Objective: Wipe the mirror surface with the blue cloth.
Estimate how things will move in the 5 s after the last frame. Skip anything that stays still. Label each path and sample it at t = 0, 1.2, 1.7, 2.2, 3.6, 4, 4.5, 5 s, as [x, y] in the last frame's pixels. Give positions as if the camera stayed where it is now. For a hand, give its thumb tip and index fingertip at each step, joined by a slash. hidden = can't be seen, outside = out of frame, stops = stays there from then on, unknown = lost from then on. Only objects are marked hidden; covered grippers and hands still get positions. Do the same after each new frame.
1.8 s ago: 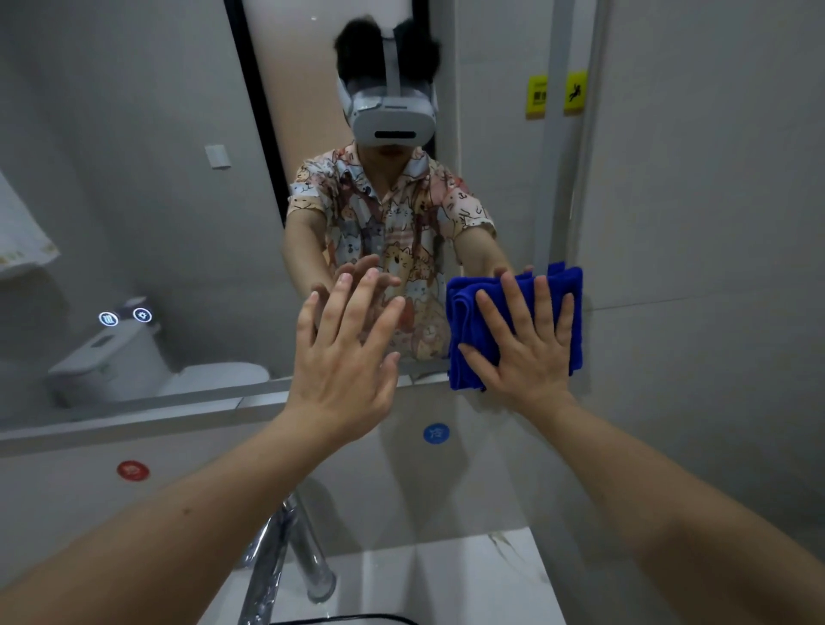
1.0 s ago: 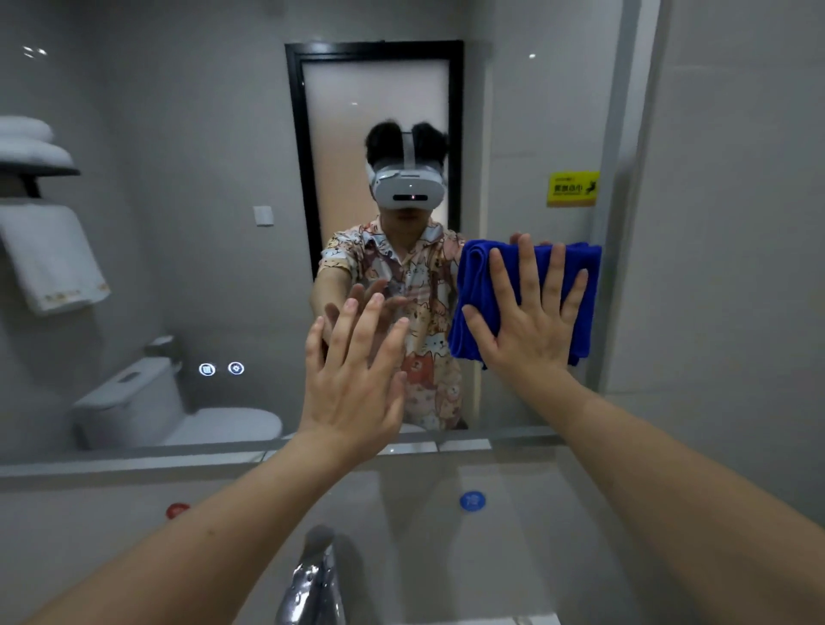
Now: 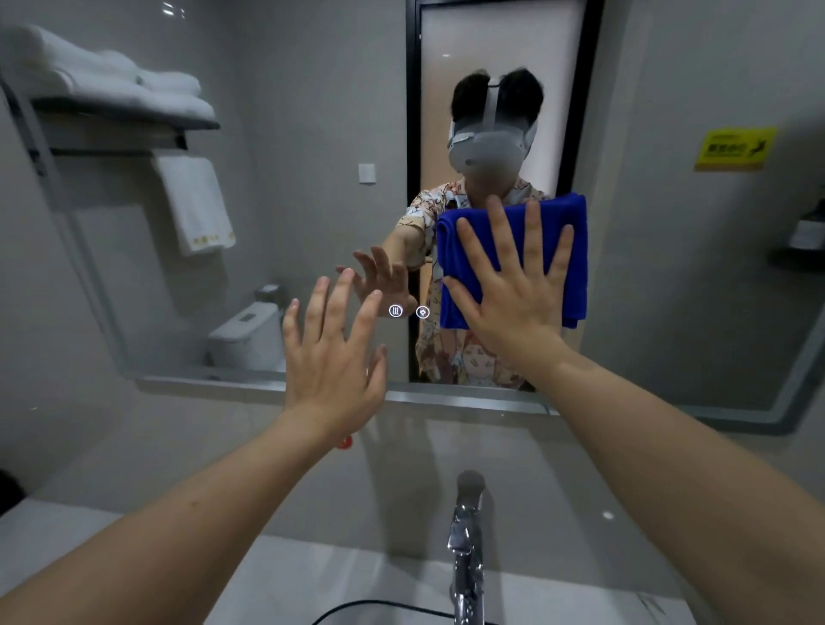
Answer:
blue cloth: [513, 263] [744, 396] [814, 315] outside outside outside outside outside
left hand: [377, 347]/[367, 293] [611, 413]/[632, 357] [723, 368]/[751, 305] [726, 231]/[742, 156] outside outside [256, 18]/outside outside
right hand: [453, 278]/[471, 216] [688, 384]/[749, 345] [733, 312]/[793, 252] [773, 190]/outside outside outside outside outside

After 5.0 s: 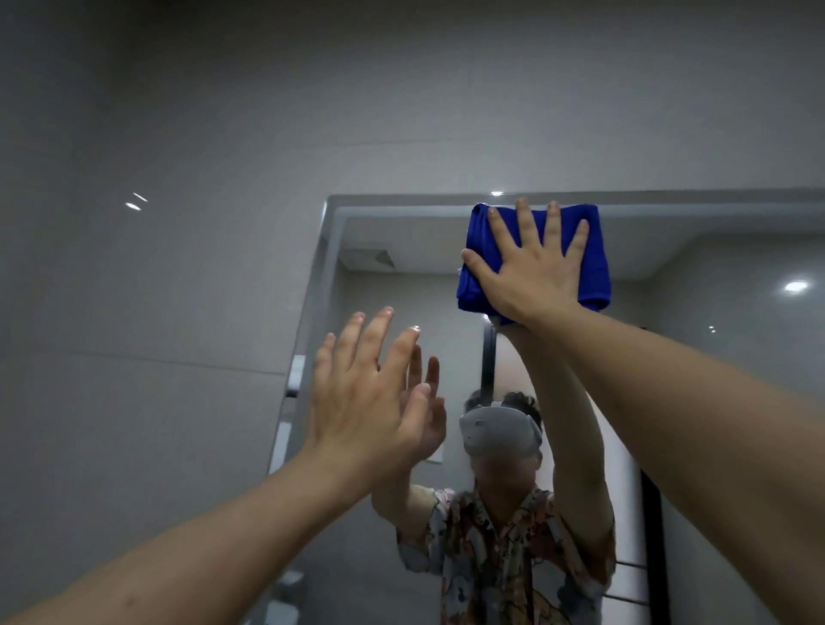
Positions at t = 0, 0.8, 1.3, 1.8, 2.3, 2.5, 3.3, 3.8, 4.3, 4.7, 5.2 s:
blue cloth: [534, 259] [369, 245] [337, 375] [310, 596] outside outside [433, 325] [453, 255] [446, 453] outside outside
left hand: [426, 382]/[413, 322] [262, 384]/[255, 337] [246, 456]/[237, 402] [232, 558]/[234, 497] [251, 617]/[253, 541] [257, 606]/[259, 531] [352, 455]/[343, 399] [351, 435]/[343, 384] [373, 465]/[362, 409] [389, 503]/[379, 438] [471, 533]/[455, 461]
right hand: [469, 249]/[498, 205] [301, 244]/[330, 202] [266, 389]/[296, 333] outside/[246, 551] outside outside [373, 323]/[398, 278] [395, 245]/[428, 207] [386, 445]/[418, 388] outside outside

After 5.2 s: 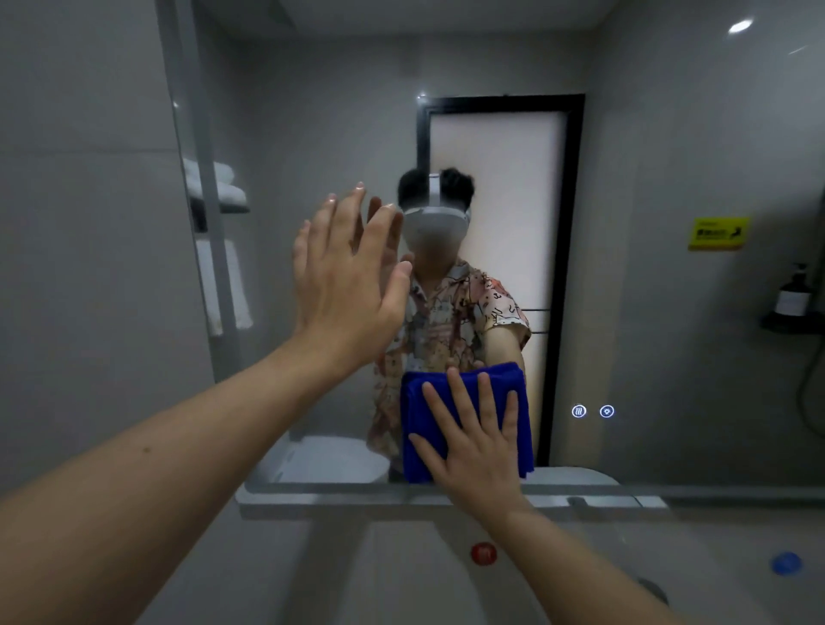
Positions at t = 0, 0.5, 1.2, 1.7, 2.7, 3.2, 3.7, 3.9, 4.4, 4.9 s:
blue cloth: [467, 424] [473, 132] outside [725, 23] outside [784, 140] [525, 251] [562, 276] outside outside
left hand: [404, 262]/[385, 205] [407, 199]/[386, 141] [479, 188]/[454, 134] [700, 183]/[678, 123] [823, 181]/[811, 117] [672, 174]/[644, 107] [508, 207]/[479, 147] [560, 232]/[530, 175] [745, 265]/[720, 203] [746, 310]/[717, 252]
right hand: [420, 433]/[435, 377] [413, 127]/[441, 56] outside [669, 17]/outside outside [738, 112]/[791, 59] [469, 272]/[479, 204] [516, 309]/[509, 247] [764, 256]/[808, 190] outside

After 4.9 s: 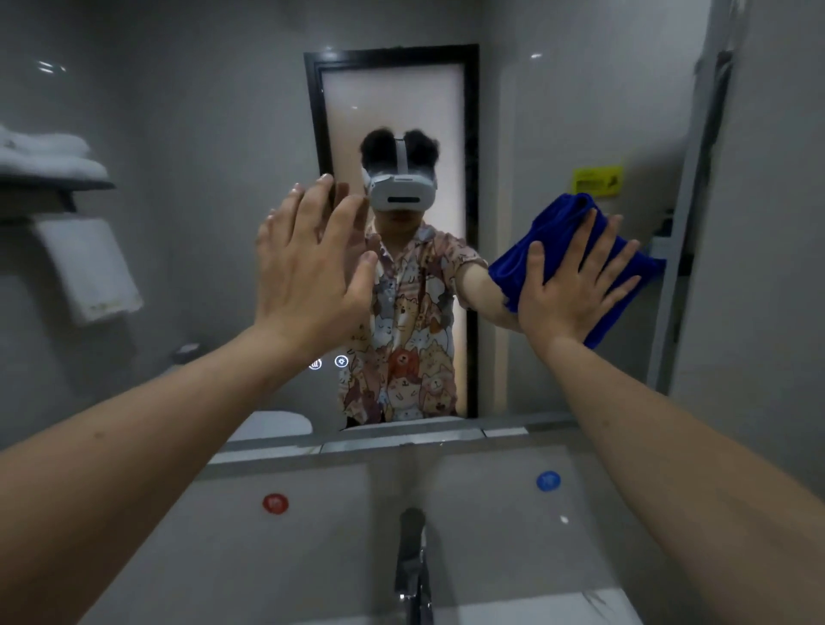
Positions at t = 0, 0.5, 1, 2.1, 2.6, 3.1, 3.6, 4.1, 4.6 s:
blue cloth: [571, 271] [444, 331] [460, 406] [557, 419] [394, 443] [432, 382] [516, 215] outside outside
left hand: [371, 255]/[352, 199] [290, 282]/[272, 230] [403, 332]/[394, 278] [507, 360]/[512, 308] [310, 402]/[309, 347] [227, 376]/[220, 319] [387, 249]/[378, 179] [513, 144]/[504, 72] [493, 142]/[490, 73]
right hand: [540, 243]/[591, 222] [393, 335]/[421, 283] [420, 431]/[425, 382] [523, 409]/[552, 380] [365, 473]/[352, 419] [400, 380]/[413, 335] [460, 219]/[491, 149] outside outside

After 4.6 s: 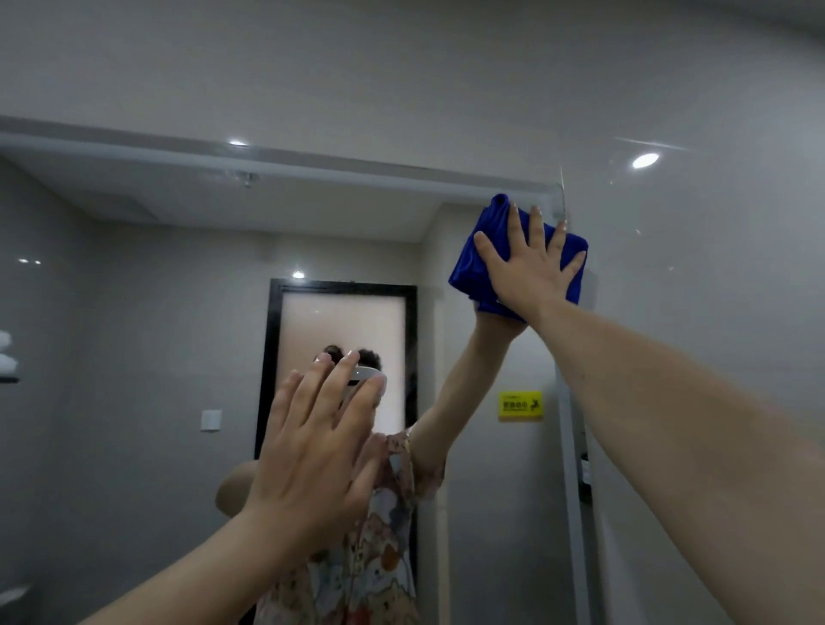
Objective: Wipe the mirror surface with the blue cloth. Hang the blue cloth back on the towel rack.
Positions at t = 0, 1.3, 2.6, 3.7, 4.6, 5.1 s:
blue cloth: [518, 260] outside hidden hidden hidden hidden
left hand: [374, 437]/[374, 376] outside unknown
right hand: [479, 236]/[514, 211] outside unknown

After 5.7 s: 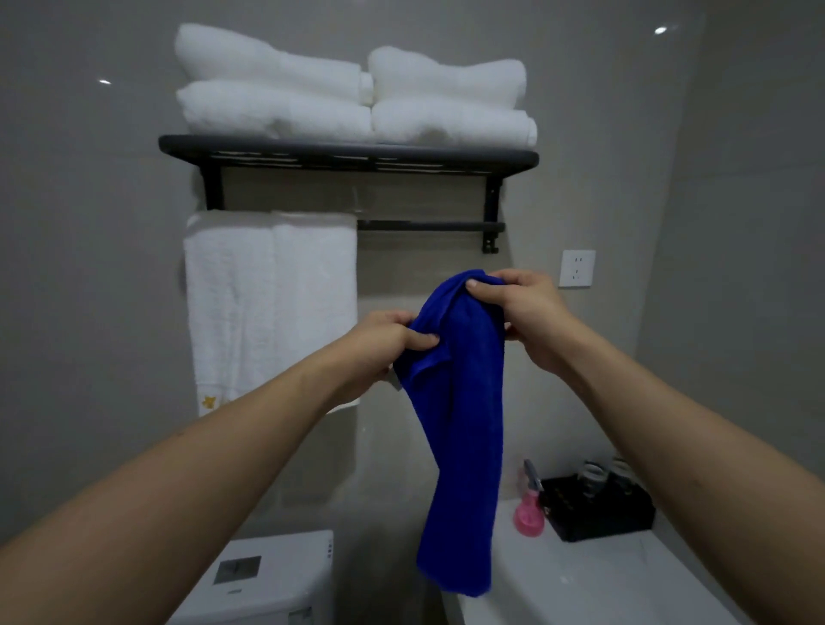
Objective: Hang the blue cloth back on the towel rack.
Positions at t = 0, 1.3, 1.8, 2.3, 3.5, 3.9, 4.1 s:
blue cloth: [458, 419] [427, 361] [424, 386] [433, 358] [433, 298] [430, 282] [430, 278]
left hand: [436, 345]/[441, 332] [410, 275]/[416, 271] [396, 281]/[396, 286] [376, 269]/[373, 267] [385, 225]/[377, 222] [384, 216]/[382, 223] [381, 215]/[383, 226]
right hand: [466, 282]/[465, 286] [433, 270]/[445, 279] [467, 315]/[468, 314] [489, 267]/[488, 269] [482, 222]/[482, 224] [470, 218]/[474, 225] [456, 204]/[474, 227]

